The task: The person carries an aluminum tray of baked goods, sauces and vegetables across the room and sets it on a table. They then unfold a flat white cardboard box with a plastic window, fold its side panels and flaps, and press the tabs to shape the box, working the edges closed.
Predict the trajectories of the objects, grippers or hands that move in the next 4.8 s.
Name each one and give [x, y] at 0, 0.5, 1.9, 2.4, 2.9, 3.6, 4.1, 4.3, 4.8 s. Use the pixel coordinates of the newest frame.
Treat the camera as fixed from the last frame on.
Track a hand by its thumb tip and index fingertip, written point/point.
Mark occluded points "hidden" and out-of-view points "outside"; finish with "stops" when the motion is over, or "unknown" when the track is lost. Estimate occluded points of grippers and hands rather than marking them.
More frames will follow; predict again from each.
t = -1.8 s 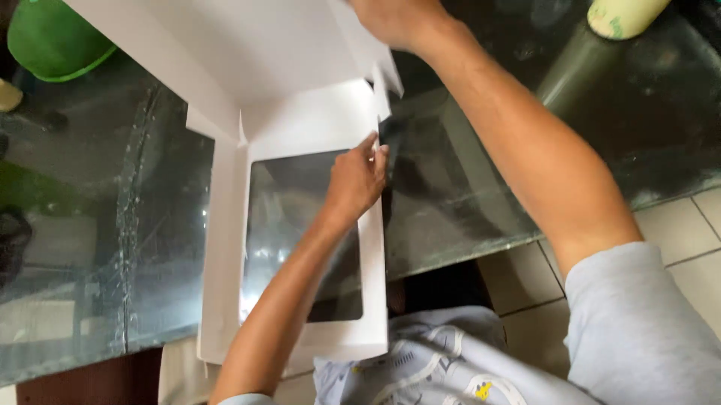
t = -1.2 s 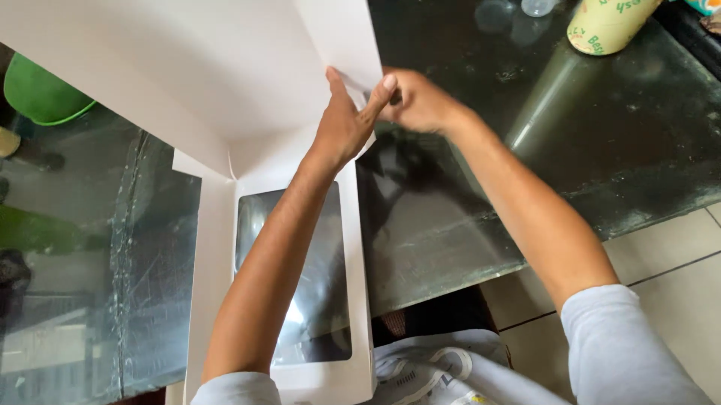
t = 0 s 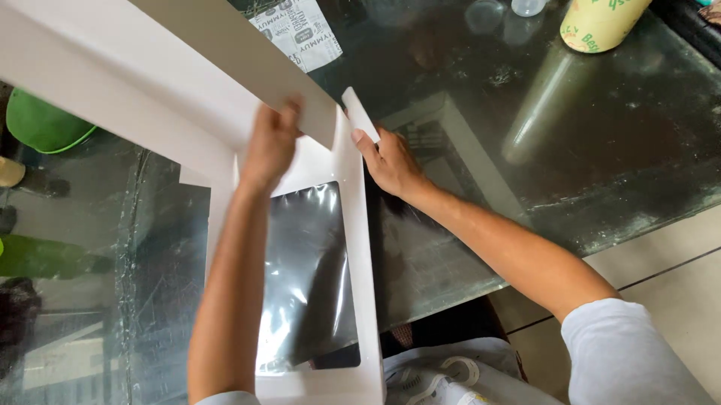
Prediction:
white cardboard box with plastic window: [276, 163] [272, 156] [282, 163] [284, 165] [269, 170] [241, 160] [200, 169] [193, 169] [208, 171]
left hand: [289, 99]/[300, 103] [320, 129]/[328, 124] [334, 129]/[330, 101] [341, 132]/[330, 97] [311, 118]/[300, 93] [310, 71]/[239, 28] [227, 13]/outside [232, 17]/outside [214, 50]/[212, 35]
right hand: [356, 133]/[351, 125] [357, 136]/[351, 126] [355, 119]/[359, 123] [355, 116]/[357, 118] [337, 139]/[321, 125] [326, 159]/[323, 114] outside outside outside

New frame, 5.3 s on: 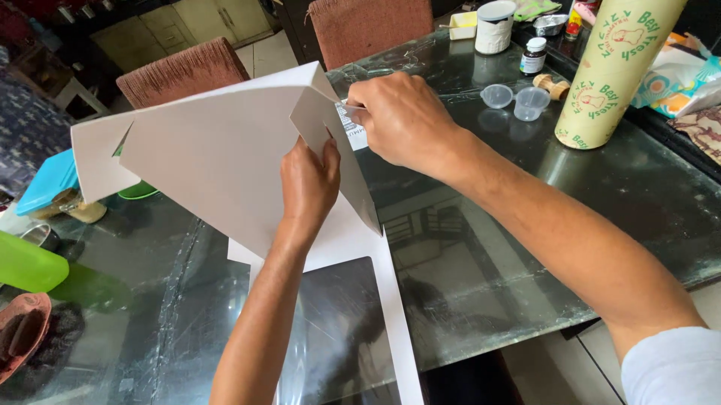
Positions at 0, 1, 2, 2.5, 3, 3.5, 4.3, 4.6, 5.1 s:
white cardboard box with plastic window: [310, 231] [295, 234] [295, 236] [292, 237] [291, 241] [353, 233] [324, 250] [327, 243] [331, 245]
left hand: [330, 141]/[325, 136] [341, 134]/[328, 112] [335, 122]/[333, 126] [345, 126]/[339, 122] [349, 126]/[338, 103] [199, 214]/[98, 170] [197, 187]/[163, 152] [196, 184]/[171, 151] [206, 194]/[188, 156]
right hand: [353, 110]/[361, 116] [359, 121]/[376, 128] [351, 120]/[372, 139] [356, 134]/[360, 132] [356, 185]/[357, 120] [391, 120]/[390, 100] [245, 155]/[243, 145] [240, 175]/[237, 157] [240, 173]/[236, 150]

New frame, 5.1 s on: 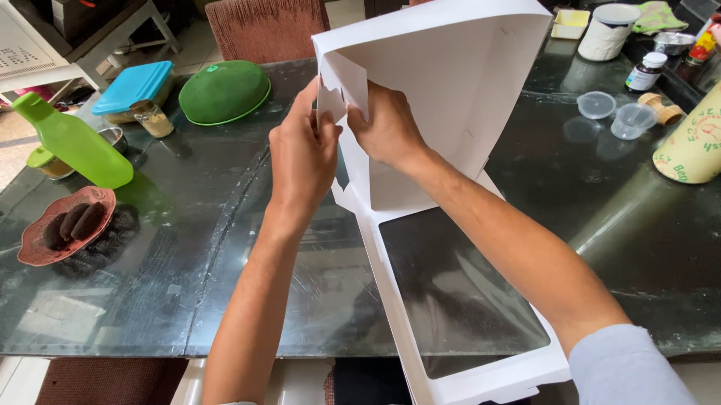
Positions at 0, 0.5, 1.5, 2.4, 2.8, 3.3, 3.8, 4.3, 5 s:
white cardboard box with plastic window: [419, 197] [426, 200] [442, 208] [449, 216] [451, 217] [450, 216] [452, 214] [447, 215] [449, 207]
left hand: [325, 114]/[323, 73] [339, 114]/[336, 87] [335, 112]/[327, 120] [356, 111]/[351, 114] [351, 110]/[346, 108] [357, 115]/[353, 112] [367, 160]/[361, 108] [347, 187]/[343, 144] [366, 208]/[358, 184]
right hand: [350, 107]/[352, 84] [351, 116]/[351, 91] [359, 123]/[364, 124] [372, 103]/[381, 115] [370, 108]/[375, 120] [372, 107]/[375, 115] [367, 118]/[371, 113] [378, 133]/[378, 132] [379, 208]/[376, 181]

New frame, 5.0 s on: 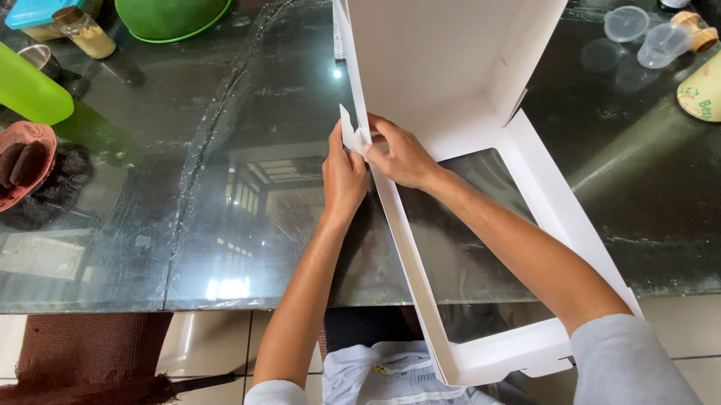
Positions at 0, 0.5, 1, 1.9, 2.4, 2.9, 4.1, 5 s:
left hand: [352, 148]/[341, 119] [362, 162]/[357, 128] [359, 165]/[359, 131] [358, 141]/[355, 123] [354, 128]/[354, 116] [361, 139]/[365, 120] [365, 139]/[365, 122] [355, 138]/[357, 123]
right hand: [367, 147]/[361, 115] [376, 123]/[376, 117] [378, 120]/[378, 123] [367, 131]/[368, 123] [373, 133]/[374, 131] [380, 127]/[378, 118] [381, 125]/[382, 127] [376, 132]/[378, 132]

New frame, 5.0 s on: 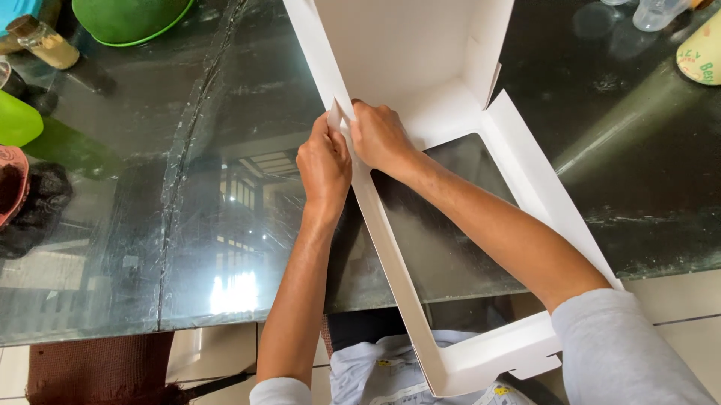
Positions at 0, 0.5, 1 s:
right hand: [355, 119]/[357, 119] [347, 128]/[352, 129] [356, 134]/[352, 131]

